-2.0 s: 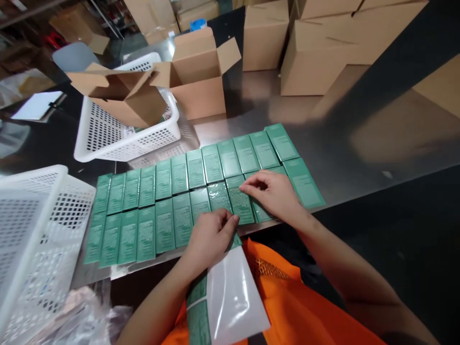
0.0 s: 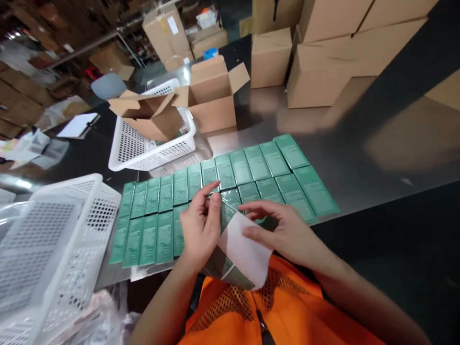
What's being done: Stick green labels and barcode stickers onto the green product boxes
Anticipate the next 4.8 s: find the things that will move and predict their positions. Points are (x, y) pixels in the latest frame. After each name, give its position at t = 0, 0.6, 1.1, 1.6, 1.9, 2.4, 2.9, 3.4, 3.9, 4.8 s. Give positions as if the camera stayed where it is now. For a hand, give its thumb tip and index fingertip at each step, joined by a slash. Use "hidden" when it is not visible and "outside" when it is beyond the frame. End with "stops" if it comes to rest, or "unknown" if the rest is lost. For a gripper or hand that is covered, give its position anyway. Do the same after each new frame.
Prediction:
white backing sheet of green labels: (239, 249) (241, 230) (252, 205) (194, 259) (216, 248) (227, 240) (232, 241) (234, 241) (230, 239) (222, 201)
green label: hidden hidden hidden (273, 171) (246, 164) (241, 168) (242, 169) (243, 169) (245, 171) (242, 165)
left hand: (218, 194)/(216, 184) (228, 203)/(224, 185) (230, 200)/(228, 192) (212, 174)/(214, 173) (240, 170)/(239, 179) (239, 177)/(238, 187) (240, 179)/(238, 187) (241, 178)/(239, 183) (244, 181)/(246, 196) (175, 136)/(181, 139)
right hand: (244, 227)/(239, 209) (245, 203)/(239, 196) (249, 227)/(239, 233) (286, 154)/(287, 156) (246, 149)/(248, 149) (240, 155)/(243, 157) (240, 157)/(244, 159) (238, 158)/(242, 142) (234, 156)/(239, 150) (230, 217)/(240, 180)

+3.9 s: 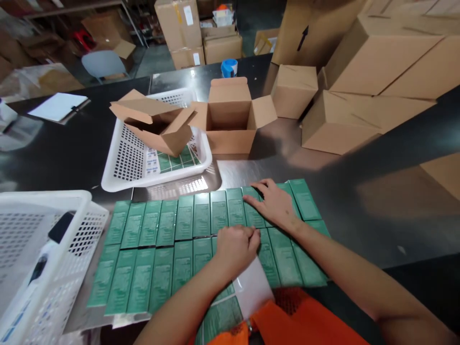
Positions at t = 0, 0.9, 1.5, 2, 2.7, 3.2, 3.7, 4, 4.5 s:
white backing sheet of green labels: (237, 299) (244, 275) (253, 269) (262, 289) outside outside stops
green label: hidden hidden hidden hidden (344, 299) (299, 266) (283, 259) stops
left hand: (256, 229)/(253, 242) (201, 192)/(202, 185) (227, 269)/(205, 223) (227, 271)/(212, 250) (216, 245)/(218, 258) (289, 279)/(279, 289) (284, 278)/(278, 293) stops
right hand: (246, 194)/(249, 185) (254, 300)/(265, 251) (285, 262)/(284, 256) (298, 269)/(292, 253) (366, 293)/(363, 291) (297, 250)/(297, 249) (282, 242)/(284, 245) (281, 242)/(283, 244) (280, 243)/(286, 228)

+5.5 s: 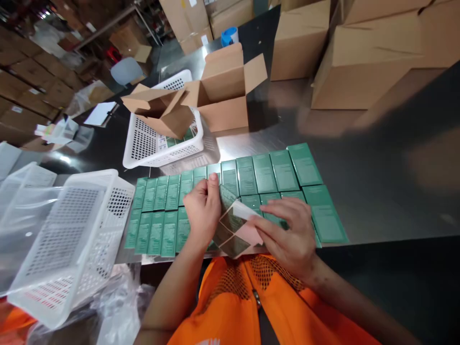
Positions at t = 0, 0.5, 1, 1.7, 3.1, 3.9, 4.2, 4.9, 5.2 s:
white backing sheet of green labels: (236, 225) (228, 252) (252, 244) (255, 241) (242, 197) (274, 240) (276, 236) (273, 235) (266, 221)
green label: hidden (285, 186) (267, 174) (265, 174) (295, 165) stops
left hand: (214, 174)/(209, 201) (241, 179)/(245, 186) (263, 184)/(259, 197) (264, 187)/(258, 197) (223, 172)/(218, 176) (285, 183)/(276, 195) (284, 182)/(278, 193) (283, 184)/(275, 196) (249, 159)/(244, 180)
right hand: (257, 219)/(249, 221) (296, 174)/(301, 173) (265, 159)/(272, 162) (261, 164)/(268, 165) unknown

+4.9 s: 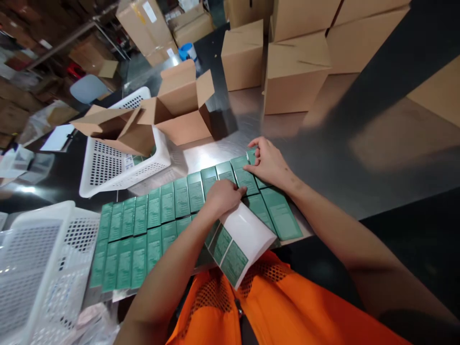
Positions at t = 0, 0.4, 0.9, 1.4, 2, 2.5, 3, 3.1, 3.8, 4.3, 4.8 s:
white backing sheet of green labels: (239, 241) (223, 230) (201, 225) (191, 237) (210, 233) (216, 241) (220, 248) (227, 242) (240, 238) (242, 237) (248, 223)
green label: hidden hidden hidden (214, 230) (240, 224) outside (270, 159) (270, 162) (264, 169) stops
left hand: (244, 189)/(238, 201) (201, 172)/(201, 193) (163, 180)/(159, 174) (176, 222)/(175, 215) (187, 217)/(189, 202) unknown
right hand: (245, 167)/(248, 149) (239, 186)/(239, 167) (228, 232)/(220, 214) (226, 216)/(223, 210) (248, 207)/(248, 198) (395, 322)/(357, 311) (269, 147)/(272, 141) (267, 150)/(270, 145) (259, 157)/(264, 158) (260, 159)/(263, 160) (260, 163)/(261, 146)

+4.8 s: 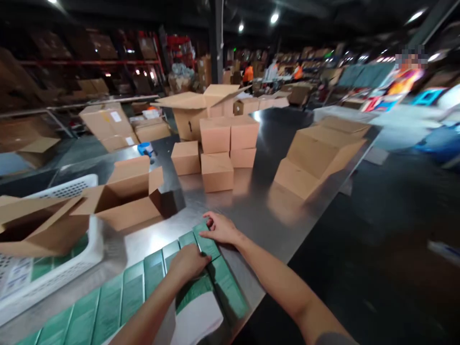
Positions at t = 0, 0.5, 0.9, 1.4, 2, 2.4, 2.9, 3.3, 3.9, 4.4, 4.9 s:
white backing sheet of green labels: (194, 311) outside (145, 342) outside outside outside outside outside outside outside outside
green label: hidden hidden (158, 290) (206, 304) (208, 306) (208, 306) (208, 305) hidden hidden hidden (205, 293)
green label: hidden hidden hidden hidden hidden hidden hidden hidden hidden outside (228, 286)
left hand: (212, 255)/(205, 265) (134, 240)/(146, 241) (147, 260)/(144, 246) (155, 284)/(167, 286) (208, 335)/outside (209, 337)/outside (207, 332)/outside (138, 295)/(144, 280) (140, 294)/(149, 274) (132, 287)/(133, 263) (224, 303)/(221, 319)
right hand: (202, 236)/(202, 221) (177, 290)/(179, 258) (179, 280)/(174, 278) (214, 288)/(221, 281) (205, 286)/(211, 289) (206, 288)/(211, 289) (205, 289)/(211, 260) (187, 306)/(192, 280) (170, 313)/(158, 321) outside (225, 268)/(224, 262)

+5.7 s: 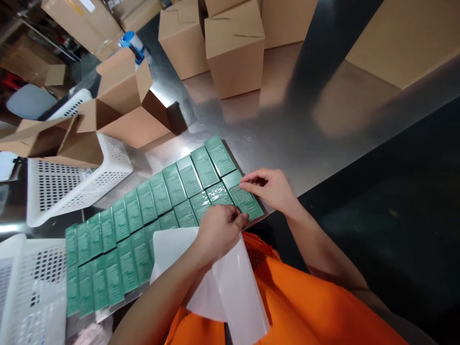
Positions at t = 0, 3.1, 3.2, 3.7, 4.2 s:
rows of green product boxes: (147, 225) (147, 225) (147, 223) (182, 208) (200, 191)
left hand: (245, 213)/(242, 229) (52, 277)/(57, 275) (56, 284)/(59, 279) (72, 257)/(78, 264) (106, 240)/(115, 244)
right hand: (238, 185)/(239, 182) (233, 177)/(238, 153) (223, 179)/(225, 154) (218, 179)/(221, 159) (258, 148)/(263, 132)

